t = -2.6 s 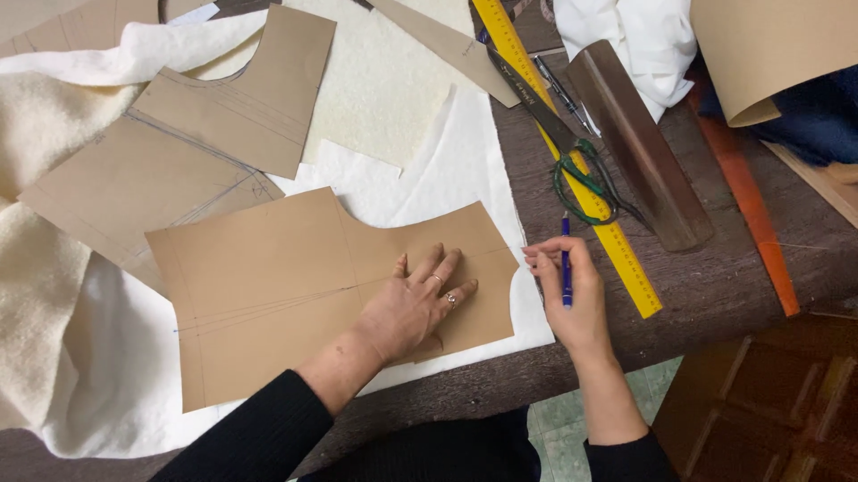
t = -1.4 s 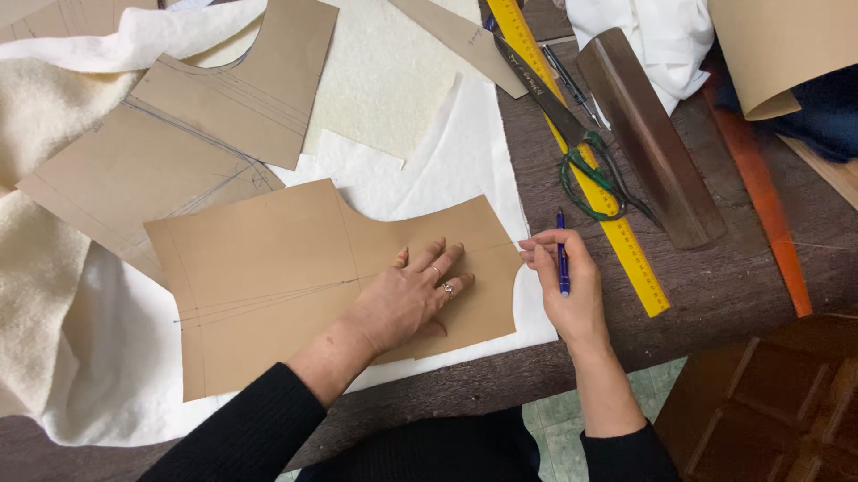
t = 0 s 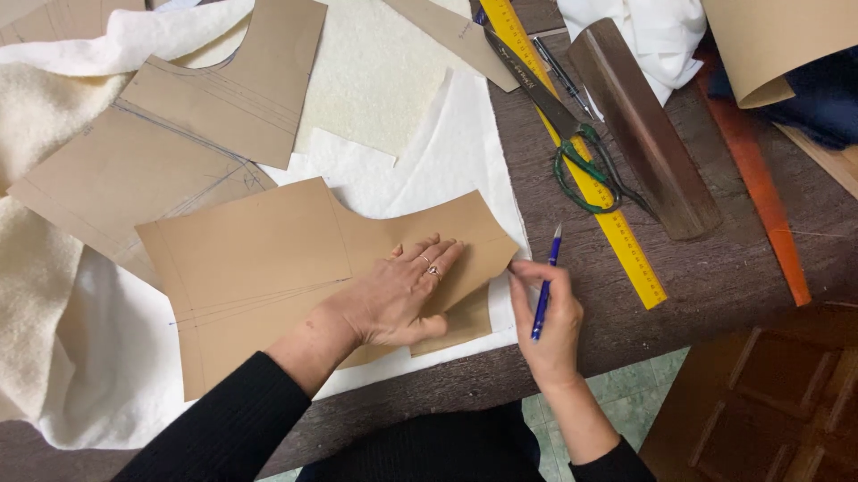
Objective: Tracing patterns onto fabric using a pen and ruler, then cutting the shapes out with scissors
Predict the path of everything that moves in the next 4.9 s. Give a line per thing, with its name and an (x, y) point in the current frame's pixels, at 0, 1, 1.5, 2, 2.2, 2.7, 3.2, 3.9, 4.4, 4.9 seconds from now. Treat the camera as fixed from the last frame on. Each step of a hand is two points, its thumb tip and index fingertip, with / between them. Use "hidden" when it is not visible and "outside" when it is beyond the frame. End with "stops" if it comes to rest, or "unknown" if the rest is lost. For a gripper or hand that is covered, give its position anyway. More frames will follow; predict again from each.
large brown paper bodice pattern: (319, 276) (320, 275) (320, 113) (261, 0) (228, 39) (247, 50) stops
dark blue pen: (547, 283) (488, 292) (486, 292) (485, 292) (487, 291) (485, 288) (595, 266) (556, 270) (560, 271) (551, 273)
left hand: (436, 327)/(456, 247) (436, 320)/(454, 264) (287, 212)/(329, 117) (258, 43)/outside (392, 210)/(409, 186) (444, 314)/(475, 250) (443, 308)/(487, 257) (442, 299)/(491, 262) (438, 303)/(490, 258) (443, 311)/(492, 263)
right hand: (519, 282)/(525, 267) (465, 321)/(479, 294) (452, 318)/(466, 279) (450, 320)/(465, 281) (451, 317)/(465, 278) (460, 314)/(466, 278) (577, 256)/(558, 236) (525, 268)/(524, 263) stops

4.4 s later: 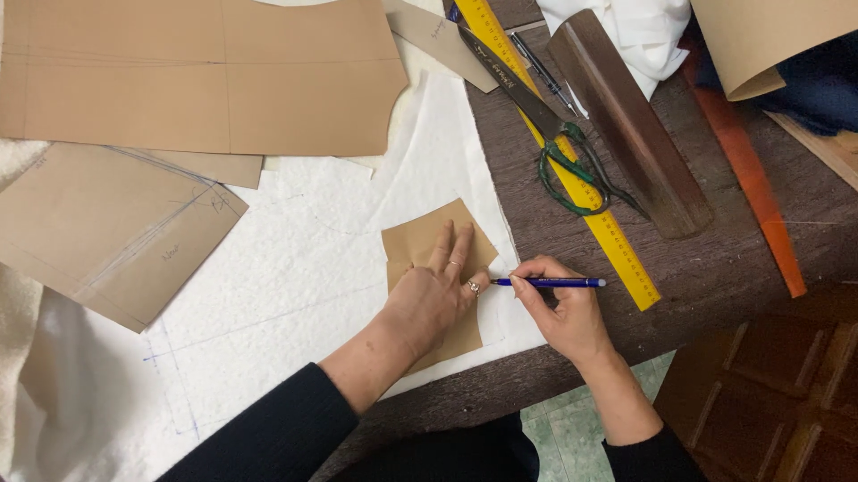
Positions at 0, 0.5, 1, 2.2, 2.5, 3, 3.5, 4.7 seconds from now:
dark blue pen: (548, 283) (539, 286) (526, 290) (525, 277) (525, 278) (522, 276) (529, 268) (540, 268)
right hand: (513, 281)/(513, 278) (506, 284)/(506, 282) (496, 288)/(496, 289) (495, 277)/(494, 279) (495, 277)/(494, 278) (497, 276)/(492, 275) (503, 270)/(498, 271) (511, 262)/(509, 263)

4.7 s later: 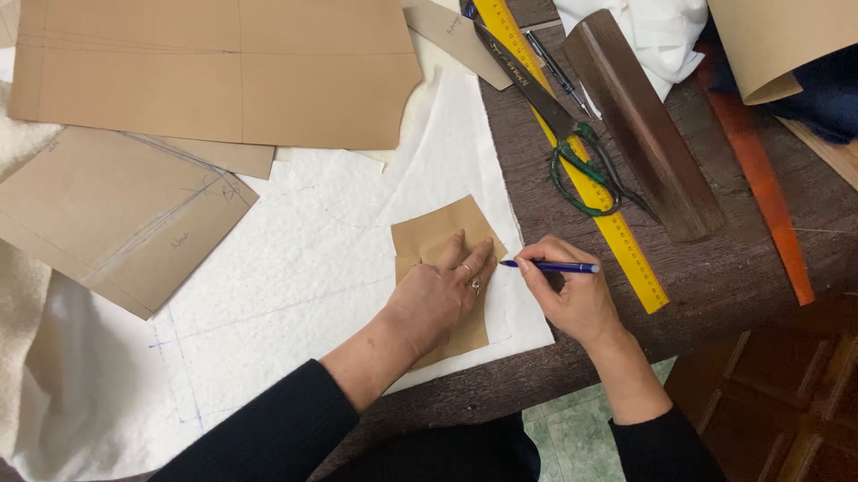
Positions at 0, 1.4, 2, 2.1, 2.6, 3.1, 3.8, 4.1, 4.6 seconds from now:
dark blue pen: (550, 266) (559, 259) (569, 262) (568, 274) (538, 314) (530, 315) (521, 340) (526, 350) (531, 352)
left hand: (432, 323)/(484, 262) (446, 293)/(491, 261) (431, 308)/(486, 262) (432, 323)/(482, 269) (434, 319)/(473, 291) (439, 321)/(477, 291) (438, 334)/(470, 303) (440, 335)/(464, 314) (441, 334)/(455, 332)
right hand: (521, 260)/(519, 261) (532, 248)/(527, 253) (544, 251)/(539, 252) (538, 263)/(537, 260) (521, 299)/(511, 289) (516, 302)/(504, 287) (507, 328)/(494, 317) (507, 337)/(495, 329) (511, 338)/(498, 331)

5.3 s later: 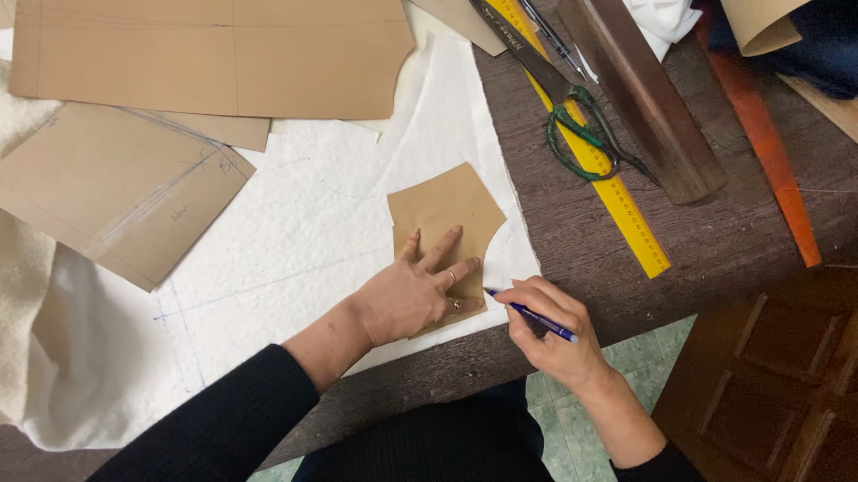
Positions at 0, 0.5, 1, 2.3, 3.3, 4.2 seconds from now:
dark blue pen: (531, 315) (530, 315) (535, 317) (537, 322) (539, 321) (533, 290)
right hand: (509, 303)/(497, 297) (508, 305)/(498, 300) (513, 308)/(503, 307) (514, 317)/(506, 317) (517, 320)/(506, 318) (514, 279)/(499, 274)

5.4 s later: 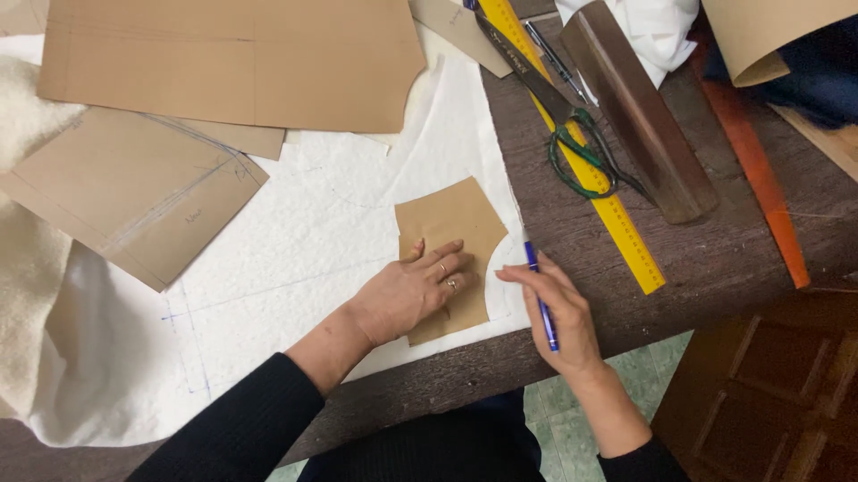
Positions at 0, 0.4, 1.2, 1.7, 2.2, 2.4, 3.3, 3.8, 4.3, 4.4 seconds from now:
dark blue pen: (542, 296) (509, 279) stops
left hand: (442, 298)/(462, 279) (439, 322)/(456, 260) (396, 265)/(401, 232) (374, 267)/(382, 257) (391, 271)/(396, 262) stops
right hand: (525, 284)/(504, 268) (477, 296)/(478, 259) (474, 303)/(480, 269) stops

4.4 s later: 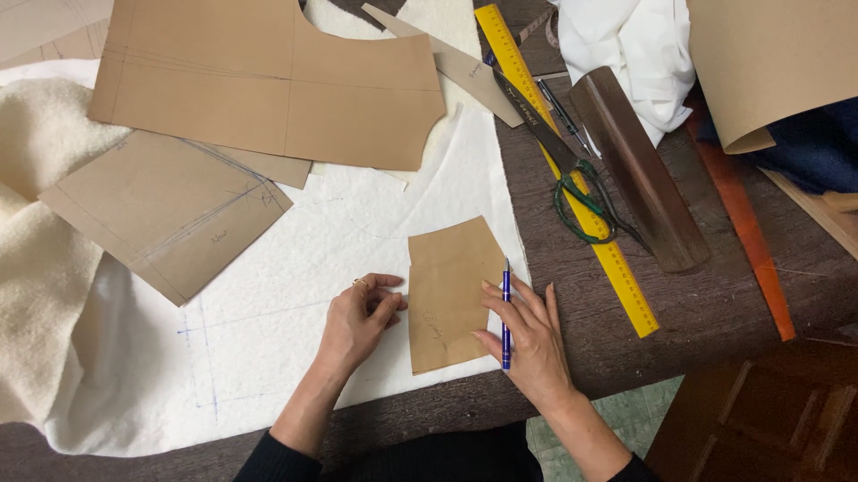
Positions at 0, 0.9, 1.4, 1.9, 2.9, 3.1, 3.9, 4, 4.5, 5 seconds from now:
small brown paper pattern: (453, 295) (453, 295) (453, 295) (453, 295) (453, 295) (453, 295) (445, 285) (408, 253) (365, 265) (361, 267)
dark blue pen: (507, 316) (506, 316) (507, 315) (507, 315) (505, 316) (526, 293) (521, 191) stops
green-handled scissors: (566, 161) (566, 161) (566, 161) (566, 161) (566, 161) (566, 161) (566, 161) (566, 161) (565, 160) (589, 198)
left hand: (396, 295)/(402, 286) (396, 295)/(402, 286) (395, 295)/(402, 286) (398, 294)/(402, 286) (420, 302)/(404, 304) (418, 302)/(404, 304) (406, 290)/(399, 301) (386, 286)/(382, 301) (326, 292)/(309, 279) (327, 290)/(294, 276)
right hand: (474, 334)/(482, 304) (474, 333)/(482, 303) (475, 333)/(481, 303) (474, 333)/(482, 303) (474, 334)/(482, 306) (498, 305)/(500, 274) (553, 201)/(541, 164) (572, 205)/(569, 165) (584, 215)/(586, 165) (579, 246)/(597, 198)

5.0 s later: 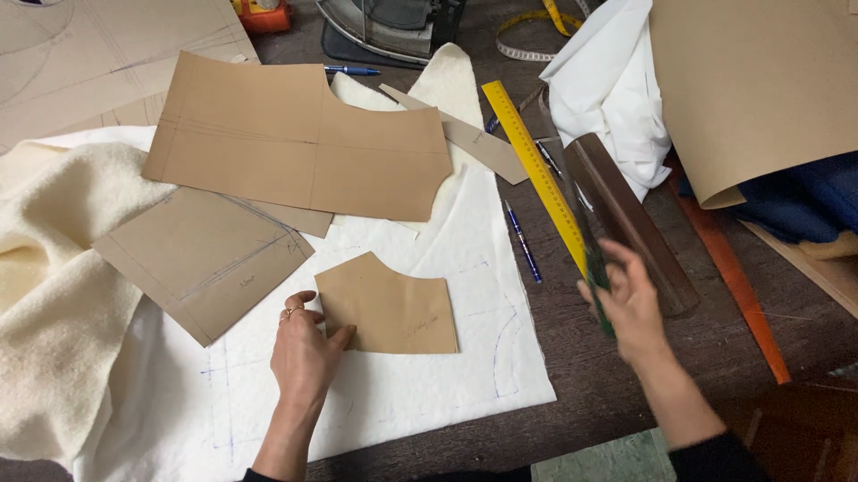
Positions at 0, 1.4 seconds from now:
green-handled scissors: (590, 248) (554, 331)
left hand: (350, 331)/(320, 317) (371, 348)/(380, 342)
right hand: (583, 291)/(597, 248) (570, 367)/(543, 365)

